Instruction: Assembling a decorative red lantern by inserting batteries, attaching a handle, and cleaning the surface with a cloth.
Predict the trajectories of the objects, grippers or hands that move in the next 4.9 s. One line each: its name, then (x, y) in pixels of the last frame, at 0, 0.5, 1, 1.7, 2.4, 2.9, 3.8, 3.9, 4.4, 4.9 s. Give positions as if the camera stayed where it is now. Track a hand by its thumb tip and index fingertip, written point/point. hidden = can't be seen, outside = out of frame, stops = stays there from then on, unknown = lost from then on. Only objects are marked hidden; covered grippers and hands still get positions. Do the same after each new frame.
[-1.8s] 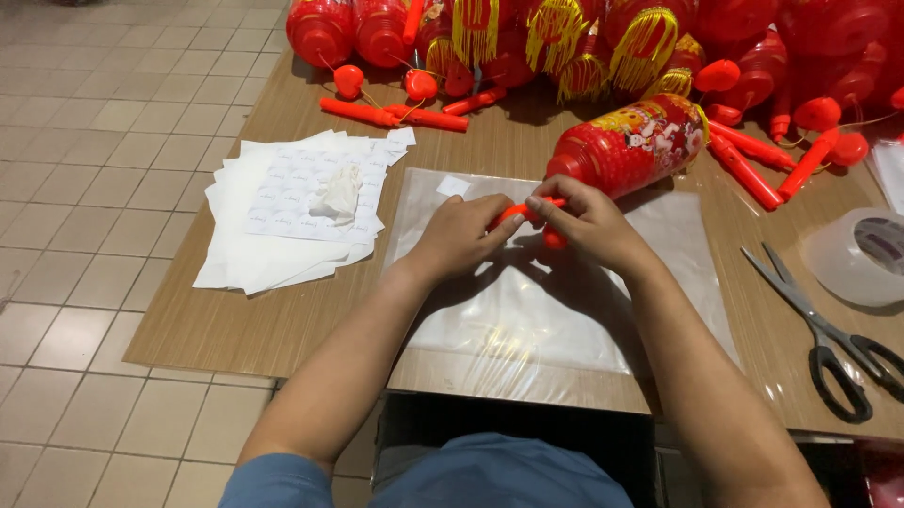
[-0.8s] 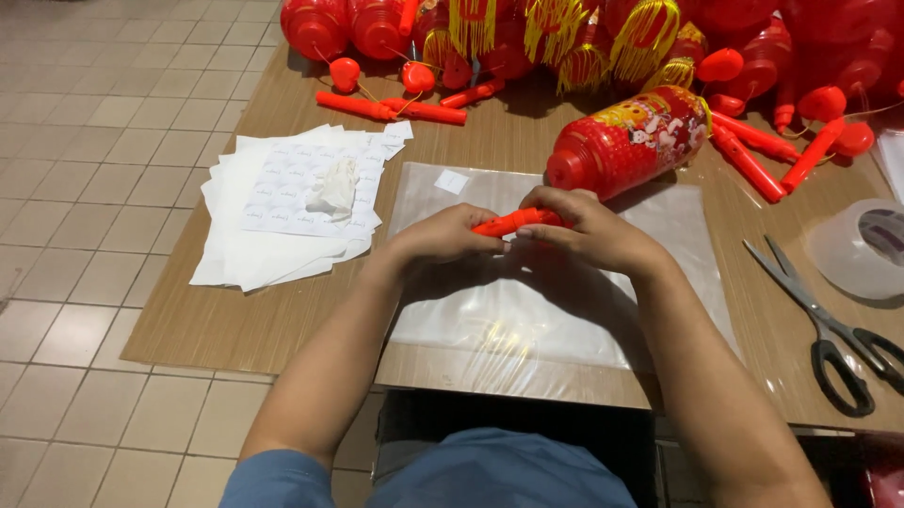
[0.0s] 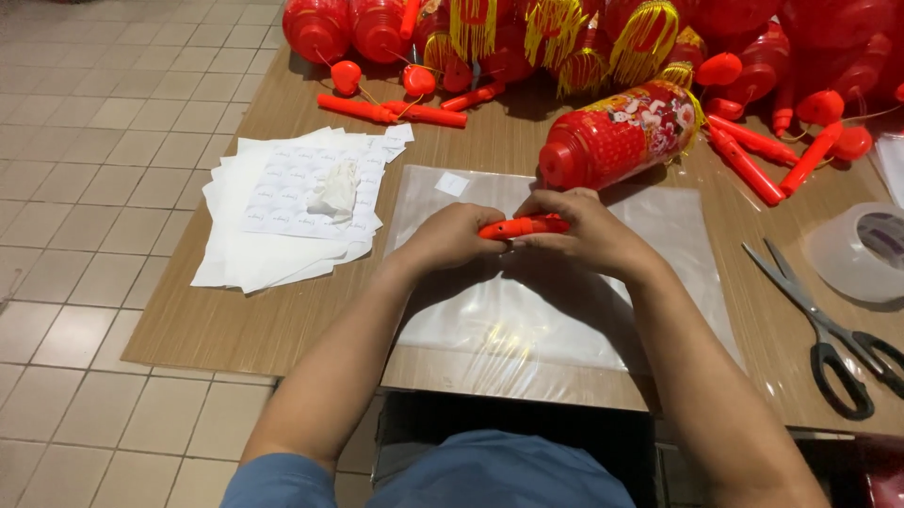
red tubular lantern handle: (501, 230) (501, 223) (502, 220) (500, 217) (500, 217) (498, 217) (488, 204) (491, 203) (507, 207) (499, 187)
red handle cap: (544, 223) (542, 216) (541, 214) (538, 211) (538, 210) (536, 209) (533, 242) (527, 262) stops
red floral lantern with gold tassels: (619, 135) (612, 130) (610, 129) (604, 124) (599, 118) stops
red heart-shaped ornament: hidden hidden hidden (548, 205) hidden hidden (537, 190) stops
blue AA battery: hidden hidden hidden hidden hidden hidden (515, 195) (519, 194) (534, 214) (544, 188)
left hand: (501, 252)/(509, 232) (497, 241)/(507, 220) (494, 238)/(505, 214) (491, 234)/(502, 210) (494, 233)/(502, 209) (493, 234)/(501, 209) (485, 225)/(487, 209) (488, 224)/(489, 209) (486, 233)/(501, 200) (486, 202)/(492, 189)
right hand: (518, 242)/(514, 220) (527, 229)/(524, 214) (525, 223)/(528, 219) (525, 228)/(525, 204) (517, 233)/(524, 208) (518, 232)/(524, 207) (528, 260)/(524, 226) (522, 258)/(522, 217) (513, 228)/(509, 198) (541, 194)/(536, 178)

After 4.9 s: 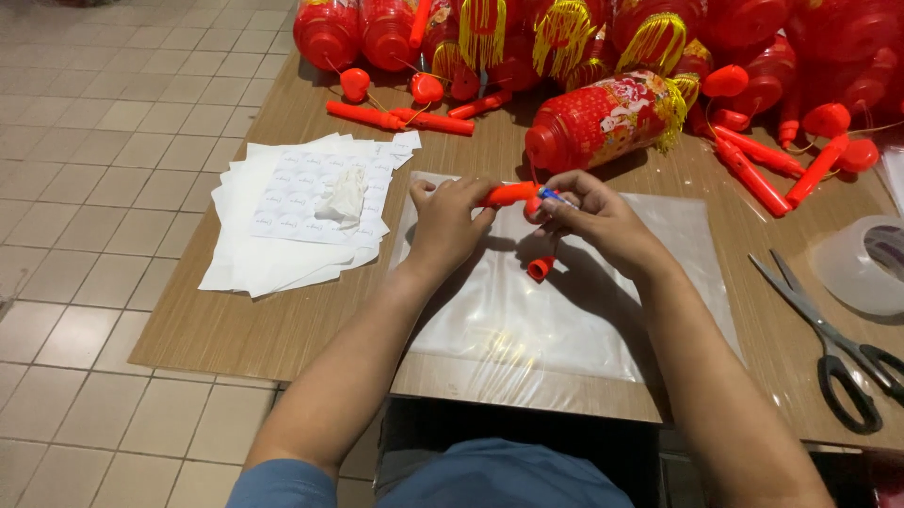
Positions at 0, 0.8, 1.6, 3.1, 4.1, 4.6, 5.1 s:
red tubular lantern handle: (506, 195) (493, 194) (495, 176) (499, 179) (500, 183) stops
red handle cap: (540, 267) (540, 267) (540, 267) (540, 267) (540, 267) (540, 267) (534, 249)
blue AA battery: (551, 196) (555, 233) (747, 159) (703, 181) stops
blue AA battery: hidden (540, 223) (755, 172) (779, 176) (723, 181) stops
left hand: (492, 209)/(499, 197) (486, 196)/(509, 190) (473, 193)/(495, 169) (476, 195)/(497, 176) (476, 198)/(498, 181) (486, 205)/(503, 183) (493, 207)/(501, 181)
right hand: (548, 203)/(543, 186) (532, 198)/(520, 207) (725, 157)/(733, 159) (758, 165)/(766, 165) (704, 191)/(711, 191) (648, 206)/(657, 190) (536, 264)/(526, 242)

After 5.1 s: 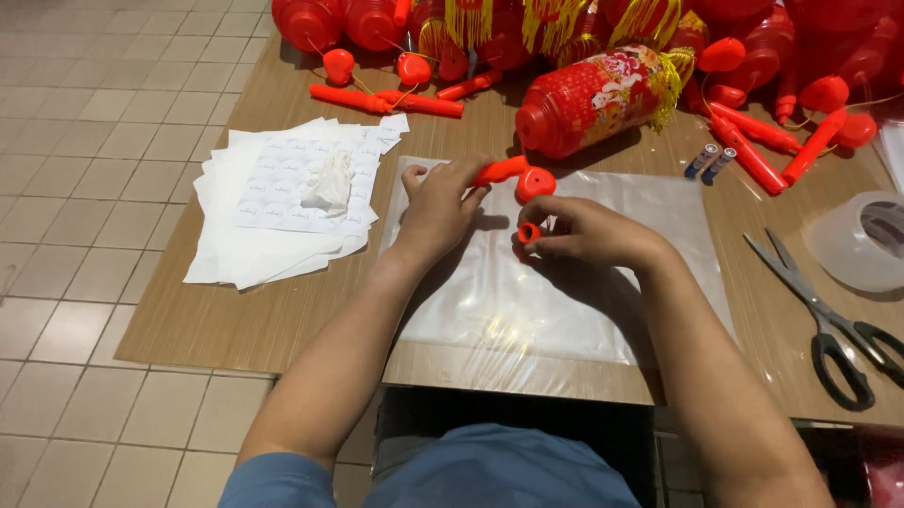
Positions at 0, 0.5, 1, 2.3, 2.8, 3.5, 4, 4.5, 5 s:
red tubular lantern handle: (496, 171) (507, 196) (506, 203) (511, 199) (509, 199) (509, 200) (490, 178) (508, 198) (507, 202)
red handle cap: (528, 233) (537, 205) (535, 206) (537, 201) (539, 202) (539, 196) (557, 181) (540, 195) (540, 198)
red heart-shaped ornament: (535, 185) (537, 177) (539, 177) (542, 180) (540, 177) (541, 175) (550, 171) stops
left hand: (486, 191)/(494, 163) (488, 206)/(502, 185) (486, 216)/(506, 195) (494, 213)/(516, 189) (498, 207)/(506, 191) (501, 199)/(508, 193) (480, 179)/(485, 182) (503, 196)/(506, 187) (503, 197)/(507, 188)
right hand: (530, 249)/(520, 226) (530, 221)/(530, 195) (533, 222)/(531, 196) (539, 209)/(534, 205) (536, 211)/(528, 195) (532, 206)/(524, 193) (548, 198)/(545, 178) (532, 213)/(530, 182) (533, 217)/(531, 188)

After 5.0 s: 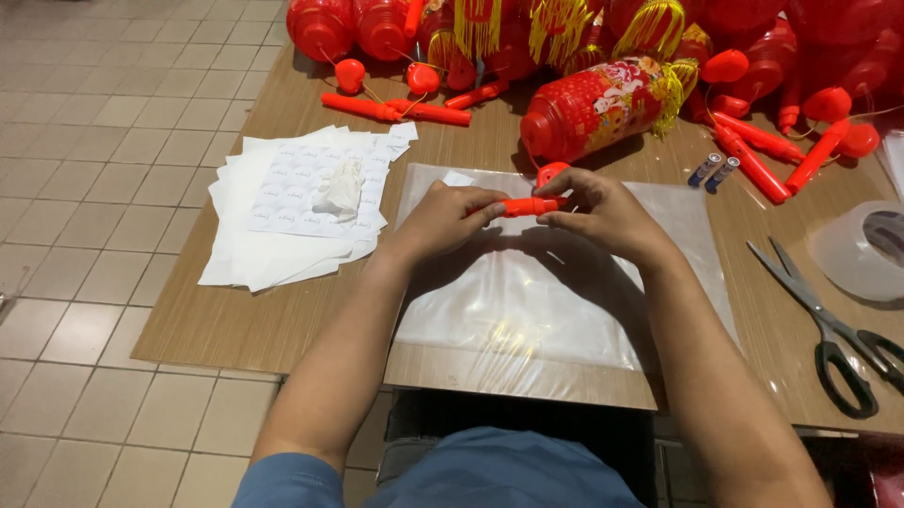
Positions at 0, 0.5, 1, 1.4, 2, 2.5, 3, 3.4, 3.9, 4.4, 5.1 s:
left hand: (510, 203)/(514, 194) (512, 205)/(515, 196) (512, 208)/(514, 191) (504, 199)/(513, 202) (502, 207)/(510, 202) (507, 207)/(510, 198) (507, 211)/(510, 195) (505, 214)/(506, 189) (503, 215)/(506, 189) (501, 217)/(502, 196) (507, 226)/(509, 195)

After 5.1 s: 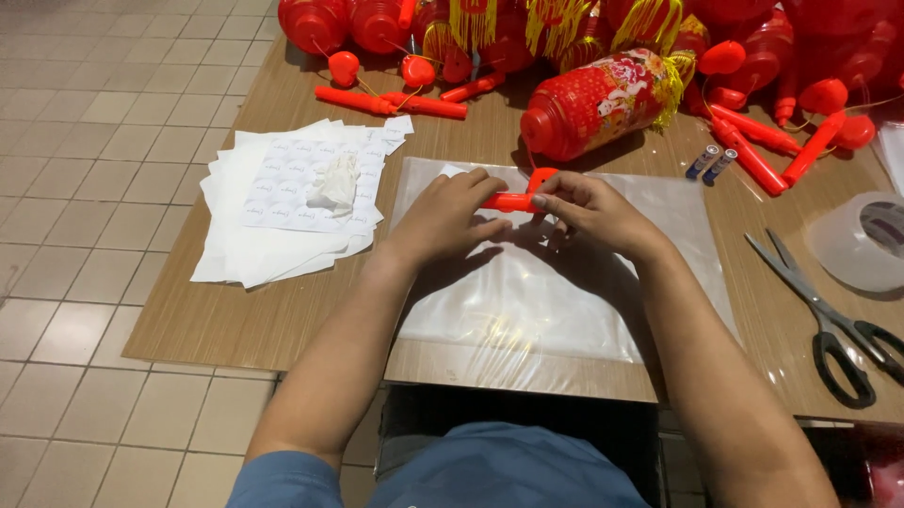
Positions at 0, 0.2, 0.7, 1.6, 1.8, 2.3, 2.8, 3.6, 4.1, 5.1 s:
red tubular lantern handle: (507, 203) (510, 202) (511, 210) (515, 213) (518, 211) (521, 203) (528, 201) (518, 194) (522, 192) (504, 262)
red handle cap: (538, 203) (538, 204) (535, 208) (538, 207) (541, 202) (543, 197) (545, 197) (544, 190) (549, 187) (542, 229)
left hand: (505, 220)/(507, 190) (506, 209)/(507, 192) (506, 217)/(510, 203) (522, 233)/(512, 208) (511, 226)/(507, 219) (504, 216)/(503, 206) (509, 212)/(508, 202) (515, 209)/(504, 181) (509, 206)/(504, 192) (462, 179)/(449, 161)
right hand: (536, 200)/(530, 200) (534, 200)/(529, 201) (529, 205)/(526, 206) (528, 200)/(526, 207) (533, 196)/(529, 200) (541, 187)/(536, 189) (540, 188)/(535, 190) (537, 185)/(533, 185) (534, 196)/(534, 185) (540, 182)/(545, 169)

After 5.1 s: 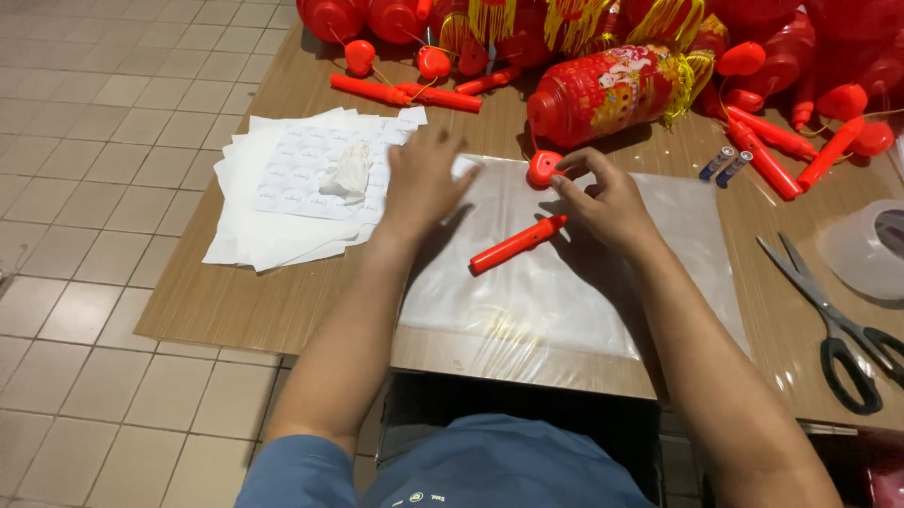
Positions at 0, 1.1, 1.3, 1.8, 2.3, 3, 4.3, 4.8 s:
crumpled white cloth: (346, 174) (537, 218) (532, 222) (537, 220) (550, 203) (809, 88) hidden hidden
left hand: (475, 173)/(462, 154) (539, 203)/(541, 184) (534, 205)/(536, 185) (537, 206)/(546, 179) (547, 223)/(551, 178) (540, 198)/(532, 153) (237, 156)/(230, 155) (253, 143)/(243, 142)
right hand: (553, 178)/(558, 166) (541, 177)/(503, 211) (545, 170)/(492, 207) (556, 162)/(494, 197) (528, 209)/(506, 178) (791, 113)/(808, 92) (604, 182)/(614, 157) (578, 205)/(584, 187)

